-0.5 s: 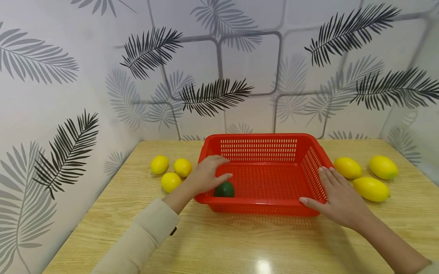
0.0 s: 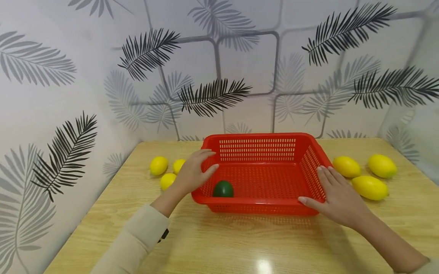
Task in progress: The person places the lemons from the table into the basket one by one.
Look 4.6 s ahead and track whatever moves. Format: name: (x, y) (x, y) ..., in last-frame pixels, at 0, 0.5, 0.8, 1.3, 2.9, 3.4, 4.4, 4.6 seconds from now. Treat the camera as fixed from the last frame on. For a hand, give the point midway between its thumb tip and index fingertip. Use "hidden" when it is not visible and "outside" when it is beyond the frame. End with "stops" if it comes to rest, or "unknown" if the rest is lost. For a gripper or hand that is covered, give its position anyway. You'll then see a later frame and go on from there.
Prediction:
yellow lemon: (168, 182) (168, 182) (168, 182) (168, 182) (170, 183) (170, 182) (170, 170) (171, 166)
left hand: (218, 158) (203, 156) (194, 157) (185, 164) (179, 176) (178, 175) (179, 164) (179, 161)

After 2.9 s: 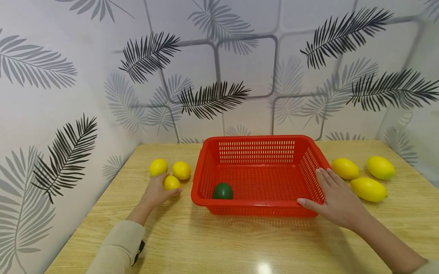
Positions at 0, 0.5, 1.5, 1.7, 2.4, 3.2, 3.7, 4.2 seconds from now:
yellow lemon: (171, 184) (170, 183) (171, 171) (172, 167) (178, 158) (185, 149) (195, 146) (205, 146)
left hand: (179, 177) (178, 177) (179, 166) (179, 163) (184, 155) (192, 148) (201, 145) (210, 144)

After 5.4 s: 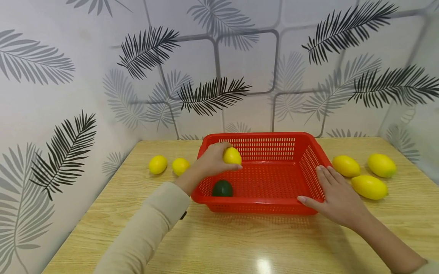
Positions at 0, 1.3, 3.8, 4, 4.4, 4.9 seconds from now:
yellow lemon: (231, 158) (248, 185) (240, 190) stops
left hand: (237, 155) (251, 183) (203, 146) (200, 147) (195, 150) (192, 154)

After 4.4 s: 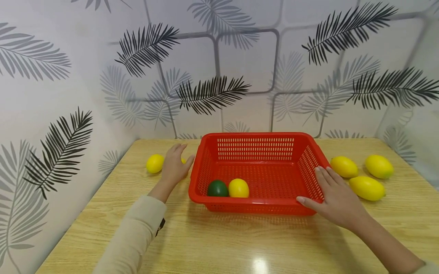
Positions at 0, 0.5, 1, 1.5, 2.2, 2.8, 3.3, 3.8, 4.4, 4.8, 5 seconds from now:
yellow lemon: (183, 162) (183, 162) (183, 162) (183, 162) (180, 165) (181, 166) (182, 167) stops
left hand: (194, 150) (190, 154) (189, 158) (188, 159) (186, 161) (187, 162) (187, 163) stops

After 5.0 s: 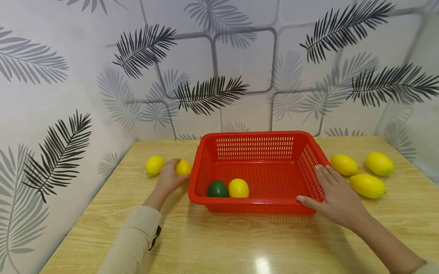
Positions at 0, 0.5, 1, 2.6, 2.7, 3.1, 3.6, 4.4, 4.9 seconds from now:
yellow lemon: (183, 168) (184, 161) (180, 152) (188, 141) (190, 140) (194, 140) (201, 143) (211, 149) (214, 154)
left hand: (189, 165) (189, 157) (187, 150) (195, 139) (196, 139) (200, 138) (206, 140) (216, 147) (219, 152)

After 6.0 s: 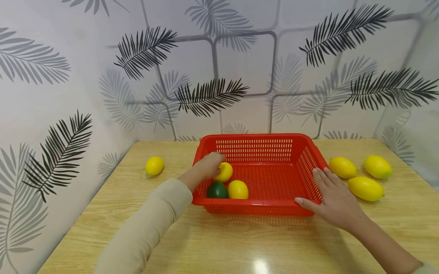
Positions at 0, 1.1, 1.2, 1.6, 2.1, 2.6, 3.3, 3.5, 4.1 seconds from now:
left hand: (225, 165) (217, 153) (215, 151) (204, 146) (195, 145) (185, 151) (167, 159) (165, 161) (162, 162)

